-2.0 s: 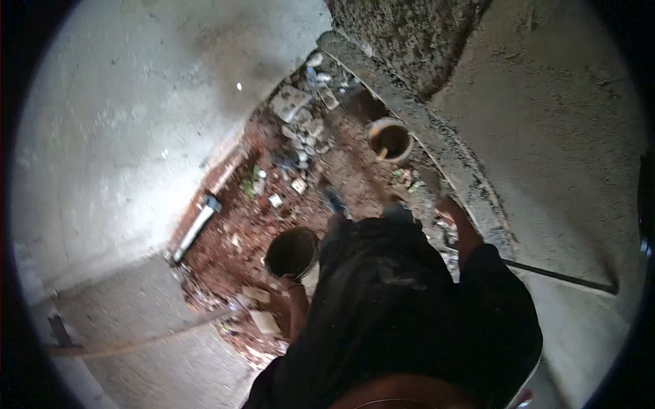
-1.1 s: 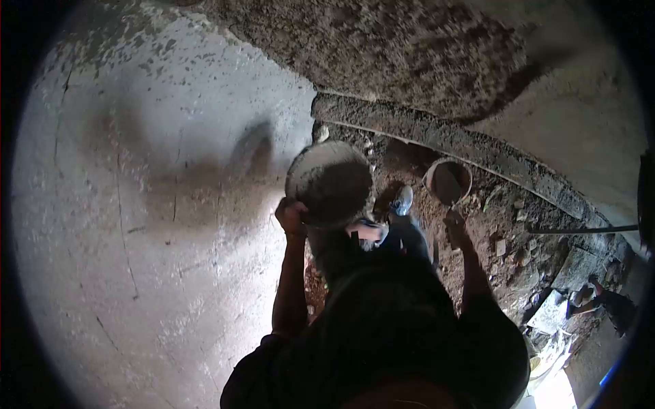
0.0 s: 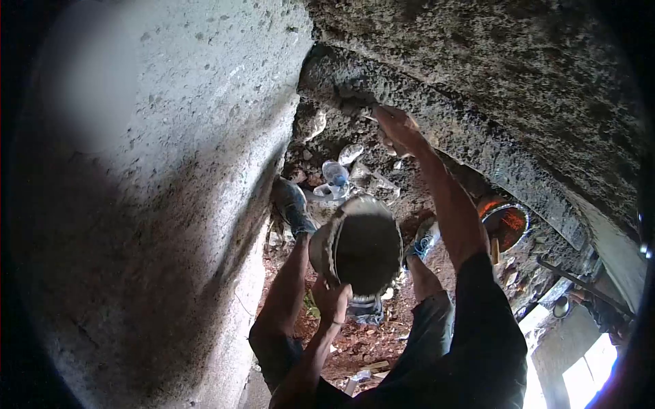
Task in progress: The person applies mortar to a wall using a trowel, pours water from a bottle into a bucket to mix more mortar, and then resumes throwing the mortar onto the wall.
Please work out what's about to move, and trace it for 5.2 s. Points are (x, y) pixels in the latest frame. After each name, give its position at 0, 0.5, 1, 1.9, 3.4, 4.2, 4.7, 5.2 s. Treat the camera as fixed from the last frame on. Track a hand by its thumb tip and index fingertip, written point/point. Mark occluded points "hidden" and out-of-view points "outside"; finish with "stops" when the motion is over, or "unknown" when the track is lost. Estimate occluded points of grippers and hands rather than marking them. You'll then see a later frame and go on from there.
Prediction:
dark mortar-coated bucket: (360, 247) (414, 183) (401, 195) (395, 196) (396, 195) (394, 201) stops
wooden-handled trowel: (360, 108) (442, 167) (411, 104) (348, 111) (352, 74) (396, 103) (452, 176) (513, 175)
left hand: (346, 283)/(340, 280) (391, 216)/(385, 212) (388, 229)/(381, 225) (391, 223)/(383, 220) (381, 227)/(374, 223) (375, 234)/(363, 232) (377, 233)/(364, 220) (383, 235)/(362, 216)
right hand: (379, 110)/(376, 109) (478, 214)/(481, 197) (429, 120)/(430, 118) (364, 122)/(365, 119) (374, 81)/(378, 83) (426, 111)/(423, 114) (451, 185)/(449, 167) (500, 197)/(500, 199)

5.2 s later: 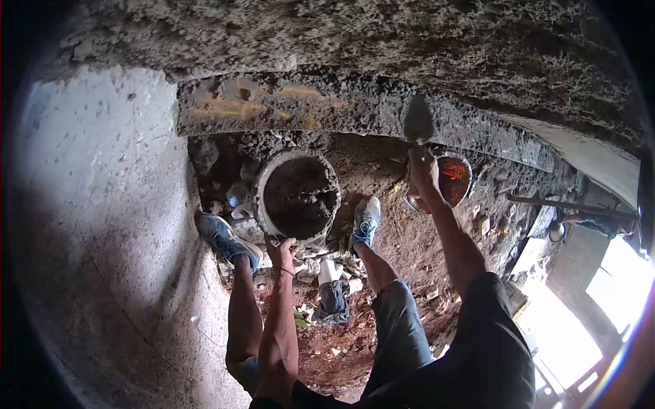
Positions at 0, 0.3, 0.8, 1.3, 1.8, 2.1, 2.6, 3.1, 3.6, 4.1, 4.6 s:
dark mortar-coated bucket: (298, 198) (297, 197) (297, 200) (297, 201) (296, 200) (298, 202) (344, 187) (371, 209) (364, 197) (362, 196) (356, 194)
wooden-handled trowel: (418, 124) (396, 102) (371, 101) (297, 109) (266, 95) (290, 156) (411, 202) (392, 225) (375, 201) (360, 212) (382, 213)
left hand: (293, 239)/(269, 226) (292, 237)/(272, 228) (292, 240)/(268, 230) (289, 239)/(268, 229) (287, 233)/(266, 229) (292, 234)/(277, 227) (326, 222)/(316, 209) (348, 217)/(336, 215) (335, 193)/(325, 191) (335, 191)/(322, 191) (324, 187)/(321, 189)
right hand: (409, 154)/(412, 155) (387, 132)/(393, 129) (351, 133)/(361, 131) (307, 143)/(309, 137) (296, 96)/(298, 89) (342, 178)/(336, 166) (419, 242)/(423, 222) (398, 246)/(398, 243) (379, 217)/(376, 217) (357, 226)/(357, 224) (386, 228)/(384, 224)

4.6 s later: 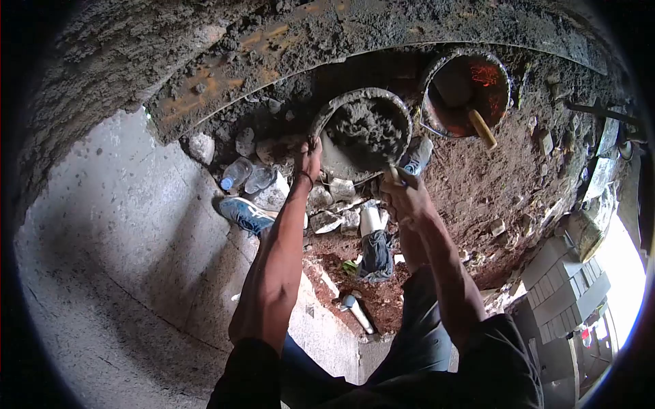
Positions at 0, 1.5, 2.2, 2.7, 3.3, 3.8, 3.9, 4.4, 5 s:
dark mortar-coated bucket: (361, 133) (367, 132) (382, 138) (463, 291) (589, 309) (607, 272) (612, 271) (603, 205) (593, 196)
wooden-handled trowel: (381, 153) (344, 140) (400, 159) (487, 308) (587, 345) (607, 302) (612, 299) (609, 222) (611, 229)
left hand: (316, 136)/(318, 139) (320, 146)/(321, 143) (361, 166)/(353, 161) (456, 332)/(445, 311) (591, 344)/(601, 328) (617, 288)/(619, 283) (620, 287)/(621, 283) (607, 217)/(606, 216) (607, 224)/(611, 217)
right hand: (390, 173)/(386, 168) (372, 141)/(370, 147) (407, 196)/(408, 179) (483, 315)/(482, 310) (583, 322)/(579, 313) (590, 306)/(585, 301) (586, 308)/(583, 304) (592, 245)/(588, 243) (601, 253)/(603, 250)

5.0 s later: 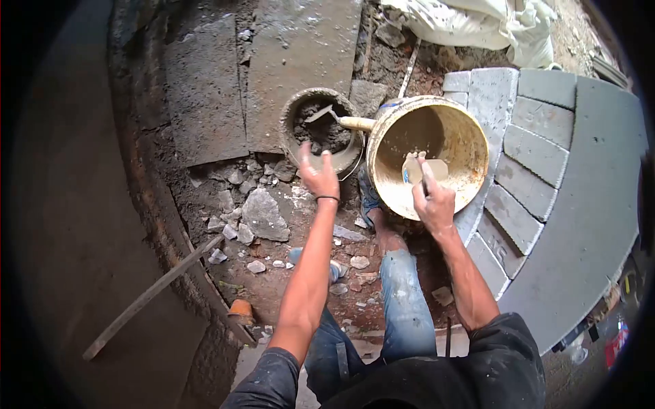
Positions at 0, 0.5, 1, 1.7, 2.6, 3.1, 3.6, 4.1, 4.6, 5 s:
wooden-handled trowel: (338, 119) (338, 119) (313, 121) (294, 160) (291, 123) (297, 160) (276, 136) (277, 139) (271, 151) (304, 146)
clear plastic cup scoop: (413, 170) (399, 151) (399, 159) hidden hidden hidden hidden hidden hidden hidden
left hand: (327, 150)/(304, 139) (322, 123)/(325, 113) (229, 226)/(203, 213) (286, 334)/(288, 328) (320, 350)/(319, 341) (301, 333)/(292, 327) (314, 346)/(307, 340) (315, 349)/(312, 343) (314, 343)/(309, 337) (310, 342)/(303, 336)
right hand: (421, 183)/(423, 159) (409, 162)/(419, 138) (335, 127)/(337, 118) (313, 181)/(317, 173) (300, 144)/(305, 141) (312, 171)/(313, 167) (296, 140)/(303, 140) (293, 151)/(300, 150) (282, 135)/(277, 146) (320, 152)/(326, 151)

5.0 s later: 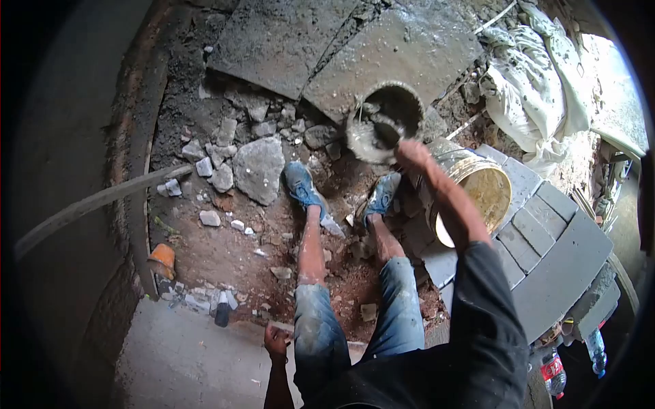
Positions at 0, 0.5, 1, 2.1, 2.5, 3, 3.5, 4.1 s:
wooden-handled trowel: (388, 134) (387, 121) (372, 134) (405, 108) (391, 138) (396, 143) (360, 139) (378, 118)
left hand: (282, 329)/(272, 320) (286, 329)/(276, 321) (278, 322)/(268, 313) (288, 327)/(279, 320) (290, 320)/(281, 312) (294, 322)/(286, 314) stops
right hand: (397, 147)/(401, 150) (388, 135)/(392, 136) (385, 135)/(380, 143) (425, 114)/(426, 111) (405, 169)/(409, 156) (416, 167)/(420, 151) (366, 135)/(364, 138) (396, 145)/(399, 128)

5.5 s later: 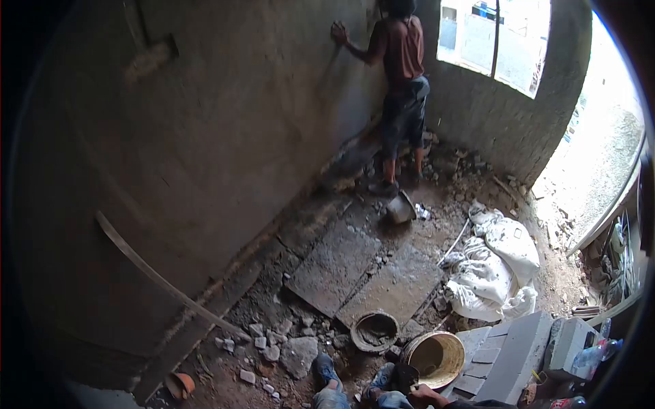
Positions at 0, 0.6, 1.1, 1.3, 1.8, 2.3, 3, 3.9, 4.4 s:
wooden-handled trowel: (407, 378) (434, 363) (431, 367) (436, 370) hidden hidden hidden (414, 389) (406, 361)
left hand: (338, 384)/(332, 375) (296, 393)/(286, 385) (298, 394)/(294, 392) (301, 393)/(297, 391) (306, 405)/(303, 402) outside outside (299, 392)/(295, 386) (294, 361)/(293, 353)
right hand: (410, 388)/(412, 391) (426, 379)/(429, 376) (423, 381)/(422, 381) (428, 386)/(428, 385) (408, 361)/(408, 360) (390, 363)/(390, 362) (395, 366)/(395, 364) (420, 400)/(419, 400) (397, 378)/(401, 377)

